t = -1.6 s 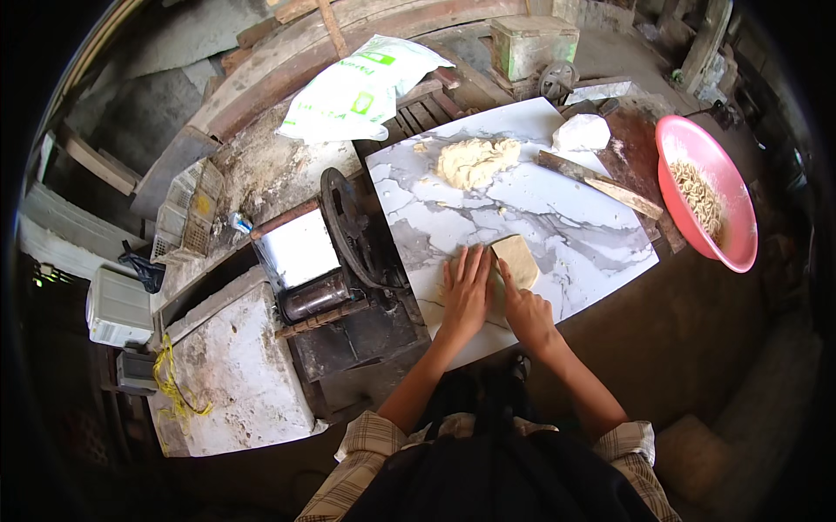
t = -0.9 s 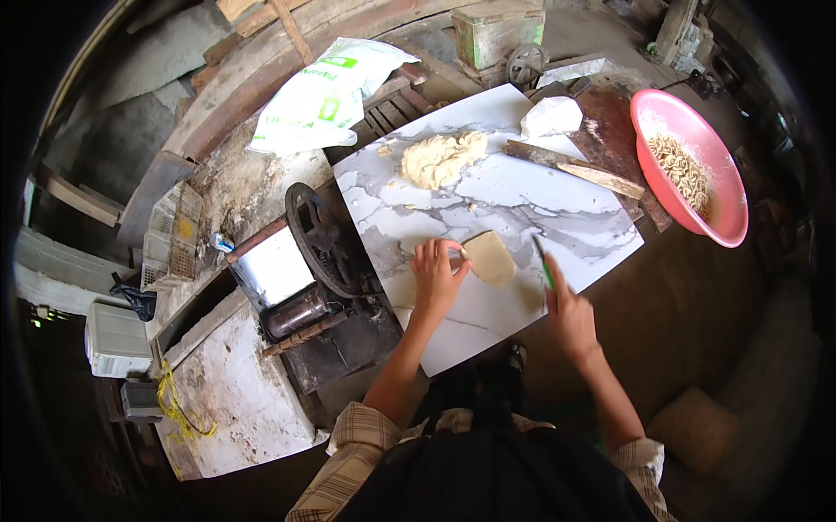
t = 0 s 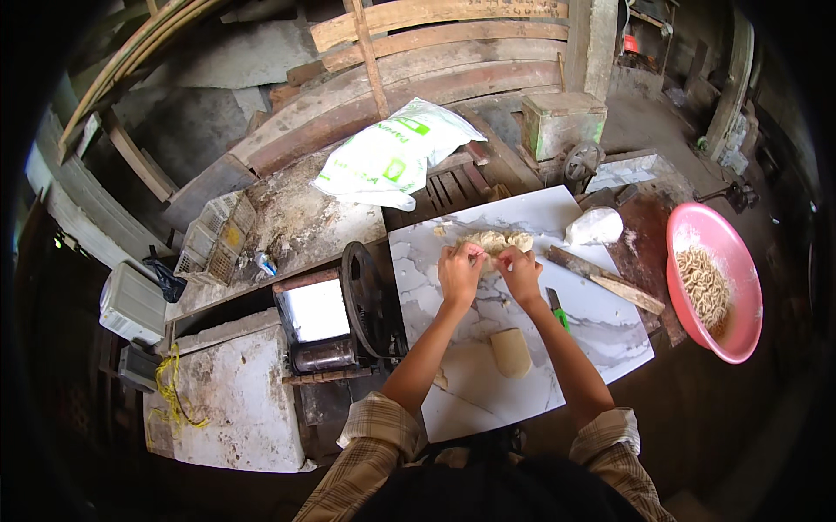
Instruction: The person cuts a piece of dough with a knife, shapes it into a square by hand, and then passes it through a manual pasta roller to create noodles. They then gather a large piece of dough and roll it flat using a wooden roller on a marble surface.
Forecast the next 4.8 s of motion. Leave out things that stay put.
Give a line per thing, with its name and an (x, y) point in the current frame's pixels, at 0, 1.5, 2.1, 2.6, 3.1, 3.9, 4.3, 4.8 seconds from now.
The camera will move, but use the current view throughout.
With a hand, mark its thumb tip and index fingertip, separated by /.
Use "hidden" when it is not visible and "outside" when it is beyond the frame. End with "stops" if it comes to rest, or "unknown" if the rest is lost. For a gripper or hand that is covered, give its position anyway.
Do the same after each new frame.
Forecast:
green-handled knife: (558, 311) (556, 345) (544, 350) (546, 349) (547, 350) (574, 332) (567, 328) (567, 328)
left hand: (484, 255)/(479, 254) (540, 395)/(511, 373) (537, 396)/(510, 373) unknown
right hand: (494, 264)/(501, 260) (535, 349)/(528, 344) (525, 354)/(522, 353) (523, 353)/(520, 351) (526, 352)/(523, 352) (552, 330)/(552, 323) (525, 369)/(522, 348) (513, 358)/(515, 352)

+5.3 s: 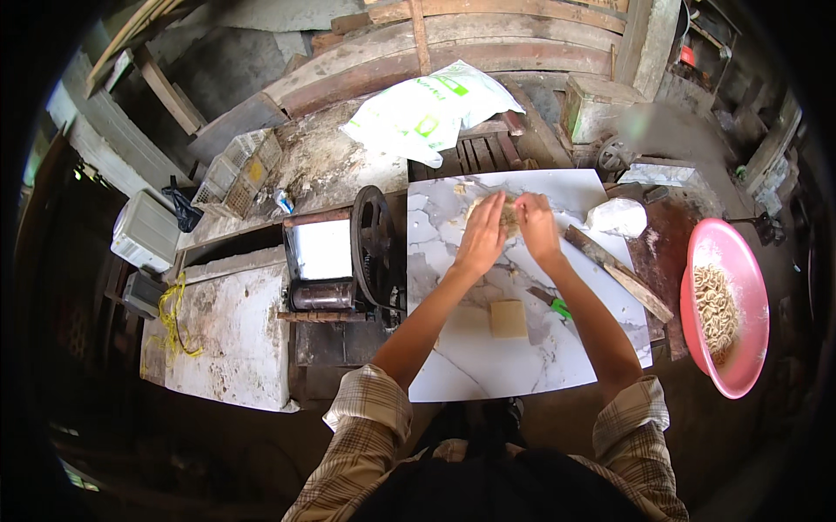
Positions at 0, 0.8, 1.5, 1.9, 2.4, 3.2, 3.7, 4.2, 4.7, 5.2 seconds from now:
flat dough sheet: (508, 318) (508, 318) (501, 320) (502, 320) (506, 320) (509, 326) (561, 319) (719, 335) (757, 312) (770, 253)
left hand: (504, 226)/(504, 191) (491, 318)/(494, 294) (495, 318)/(498, 299) (495, 317)/(499, 301) (497, 311)/(494, 303) (502, 322)/(505, 312) (569, 302)/(574, 294) (730, 312)/(729, 308) (765, 308)/(766, 287) (773, 253)/(777, 246)
right hand: (520, 207)/(522, 203) (509, 313)/(507, 291) (510, 315)/(508, 299) (511, 316)/(507, 302) (513, 315)/(513, 304) (521, 319)/(519, 310) (578, 314)/(569, 298) (731, 337)/(726, 329) (765, 315)/(763, 308) (780, 256)/(776, 245)

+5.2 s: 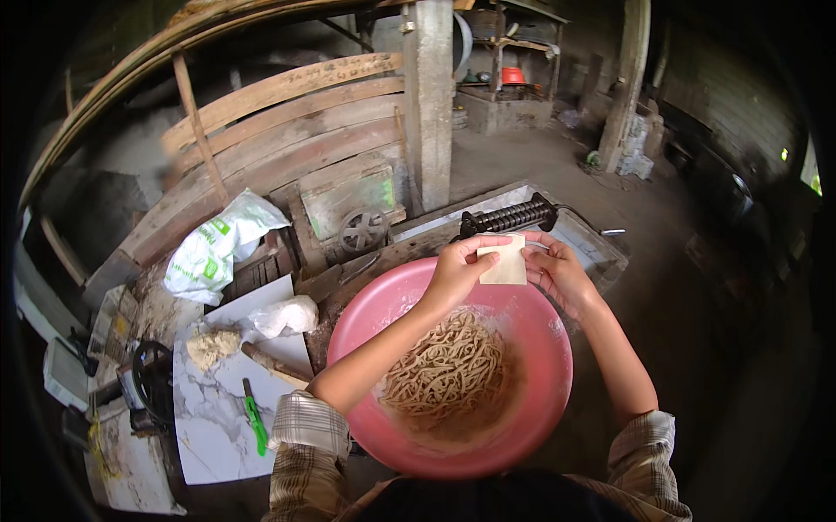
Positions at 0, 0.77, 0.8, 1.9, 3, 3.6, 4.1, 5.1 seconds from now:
flat dough sheet: (502, 258) (486, 198) (487, 200) (481, 205) (468, 220) (469, 234) (474, 237) (470, 257)
metal crank handle of the noodle cutter: (602, 232) (584, 221) (582, 221) (583, 202) (558, 232) (561, 188) (523, 219) (546, 186)
left hand: (499, 256)/(509, 240) (489, 199)/(492, 186) (489, 198)/(492, 187) (488, 202)/(476, 183) (463, 250)/(466, 241) (458, 241)/(461, 225) (454, 239)/(458, 223) (443, 241)/(451, 232)
right hand: (527, 248)/(518, 237) (586, 246)/(586, 230) (584, 248)/(585, 232) (590, 193)/(595, 196) (565, 256)/(568, 255) (571, 161)/(573, 163) (525, 220)/(527, 220) (557, 152)/(561, 154)

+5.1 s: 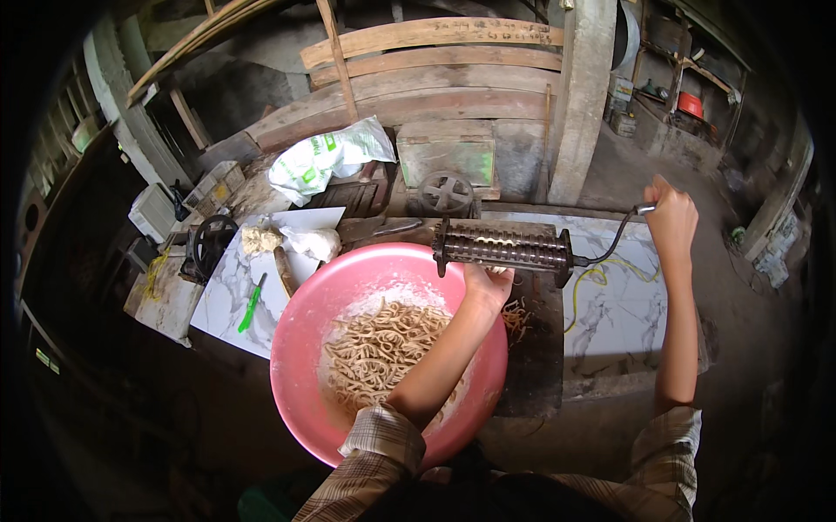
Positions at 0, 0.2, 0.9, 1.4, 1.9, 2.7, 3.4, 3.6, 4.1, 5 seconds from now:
flat dough sheet: (496, 268) (509, 268) (477, 307) (393, 324) (389, 299) (410, 324) (416, 322) (408, 341) hidden hidden
metal crank handle of the noodle cutter: (620, 231) (616, 241) (597, 292) stops
left hand: (471, 237)/(488, 232) (487, 240)/(502, 232) (448, 275)/(467, 283) (382, 310)/(388, 291) (377, 294)/(376, 287) (413, 317)/(419, 303) (403, 329)/(408, 315) (397, 347)/(406, 331) (337, 350)/(344, 346) (289, 506)/(294, 511)
right hand: (654, 193)/(658, 198) (623, 216)/(626, 216) (552, 333)/(549, 339) (396, 331)/(398, 321) (400, 296)/(399, 292) (419, 329)/(422, 309) (433, 318)/(432, 313) (438, 320)/(436, 314) (473, 351)/(471, 340) (436, 505)/(439, 504)

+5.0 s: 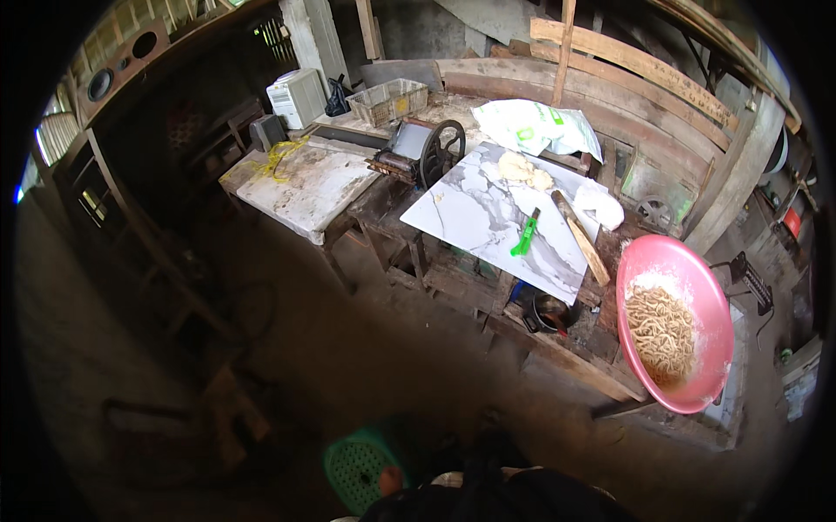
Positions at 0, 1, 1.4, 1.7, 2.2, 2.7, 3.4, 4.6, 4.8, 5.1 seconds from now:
small lump of dough: hidden hidden hidden (552, 199) (567, 204) (564, 203) (586, 203) (554, 209) (544, 212) (556, 215)
left hand: (395, 464)/(396, 469) (495, 203)/(494, 195) (541, 203)/(551, 174) (548, 199)/(545, 187) (551, 196)/(547, 187) (549, 196)/(557, 180) (551, 191)/(549, 182) (549, 180)/(562, 186) (545, 193)/(562, 198) (555, 206)/(560, 211)
right hand: (540, 485)/(540, 485) (532, 200)/(533, 194) (543, 196)/(557, 192) (552, 195)/(557, 192) (569, 194)/(572, 202) (552, 203)/(563, 199) (582, 200)/(589, 203) (567, 194)/(562, 197) (544, 190)/(569, 184) (562, 197)/(582, 195)

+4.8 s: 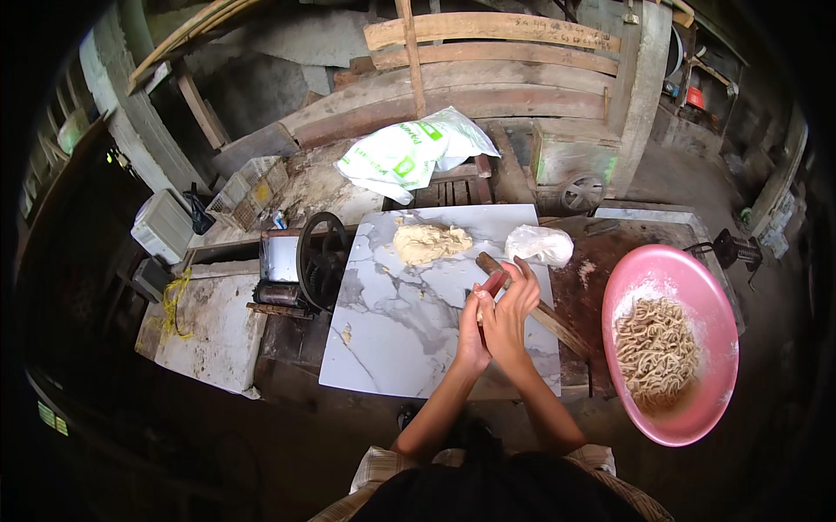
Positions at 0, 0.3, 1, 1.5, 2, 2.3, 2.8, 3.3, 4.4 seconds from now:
small lump of dough: (486, 315) (503, 313) (474, 340) (437, 325) (409, 321) (435, 331) (436, 330) (430, 335) (420, 322)
left hand: (478, 287)/(498, 276) (494, 292)/(503, 296) (492, 340)/(484, 306) (419, 287)/(438, 283) (399, 286)/(406, 316) (407, 295)/(441, 292) (374, 313)/(383, 295) (433, 308)/(447, 318) (411, 306)/(422, 293)
right hand: (476, 290)/(505, 264) (507, 297)/(530, 277) (493, 307)/(471, 316) (450, 296)/(440, 288) (481, 310)/(483, 297) (451, 308)/(443, 297) (453, 296)/(440, 316) (458, 308)/(473, 294) (421, 303)/(424, 282)

